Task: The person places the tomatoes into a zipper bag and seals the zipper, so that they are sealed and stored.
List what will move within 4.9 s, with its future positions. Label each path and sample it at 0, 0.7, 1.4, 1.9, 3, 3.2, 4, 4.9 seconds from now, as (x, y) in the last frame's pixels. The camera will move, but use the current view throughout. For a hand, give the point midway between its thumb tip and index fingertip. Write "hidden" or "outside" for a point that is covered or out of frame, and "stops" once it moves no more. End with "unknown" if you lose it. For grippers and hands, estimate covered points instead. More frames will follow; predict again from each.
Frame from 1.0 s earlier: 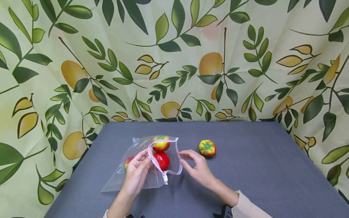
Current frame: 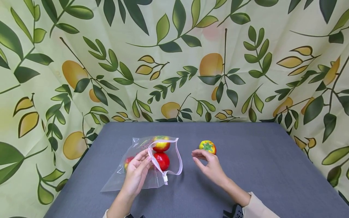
right hand: (194, 158) (201, 155) (207, 152) (209, 150) stops

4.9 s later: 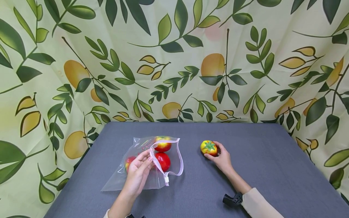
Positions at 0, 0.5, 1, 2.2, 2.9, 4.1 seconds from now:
yellow-red tomato with green stem: (209, 148) (209, 149) (208, 150) (205, 153) (202, 155) (196, 158)
right hand: (212, 149) (213, 150) (212, 151) (208, 154) (205, 156) (199, 160)

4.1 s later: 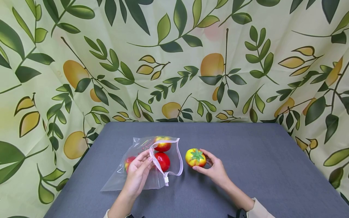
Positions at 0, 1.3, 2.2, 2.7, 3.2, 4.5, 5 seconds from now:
yellow-red tomato with green stem: (196, 158) (189, 160) (184, 163) (180, 163) (174, 163) (163, 165) (160, 165)
right hand: (199, 160) (192, 162) (187, 165) (184, 165) (178, 163) (170, 166) (168, 170)

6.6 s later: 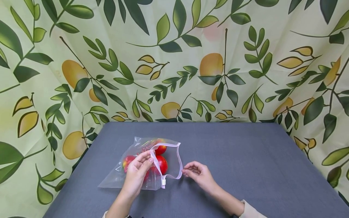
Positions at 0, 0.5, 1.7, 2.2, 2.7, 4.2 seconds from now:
clear zipper bag with pink seal: (142, 164) (142, 164) (142, 165) (143, 165) (147, 166) (156, 165)
left hand: (154, 157) (155, 158) (155, 158) (157, 159) (161, 162) (179, 179)
right hand: (186, 172) (187, 174) (180, 176) (181, 174) (184, 170) (191, 160)

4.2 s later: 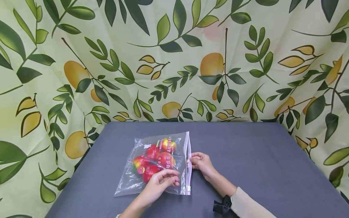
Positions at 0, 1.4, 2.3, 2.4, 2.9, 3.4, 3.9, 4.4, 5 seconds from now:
clear zipper bag with pink seal: (156, 165) (163, 163) (168, 155) stops
yellow-red tomato with green stem: (165, 160) (173, 158) (177, 151) stops
red tomato: (153, 153) (157, 151) (164, 143) stops
left hand: (179, 179) (205, 188) (202, 183) (202, 183) (203, 183) (207, 183) stops
right hand: (191, 159) (197, 156) (202, 160) (202, 163) (203, 172) (203, 180) stops

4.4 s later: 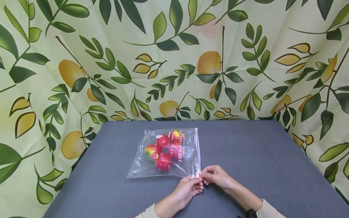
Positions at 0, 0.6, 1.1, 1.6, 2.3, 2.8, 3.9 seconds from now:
right hand: (201, 179) (202, 177) (201, 175) (202, 175) (201, 174) (200, 172) (200, 169)

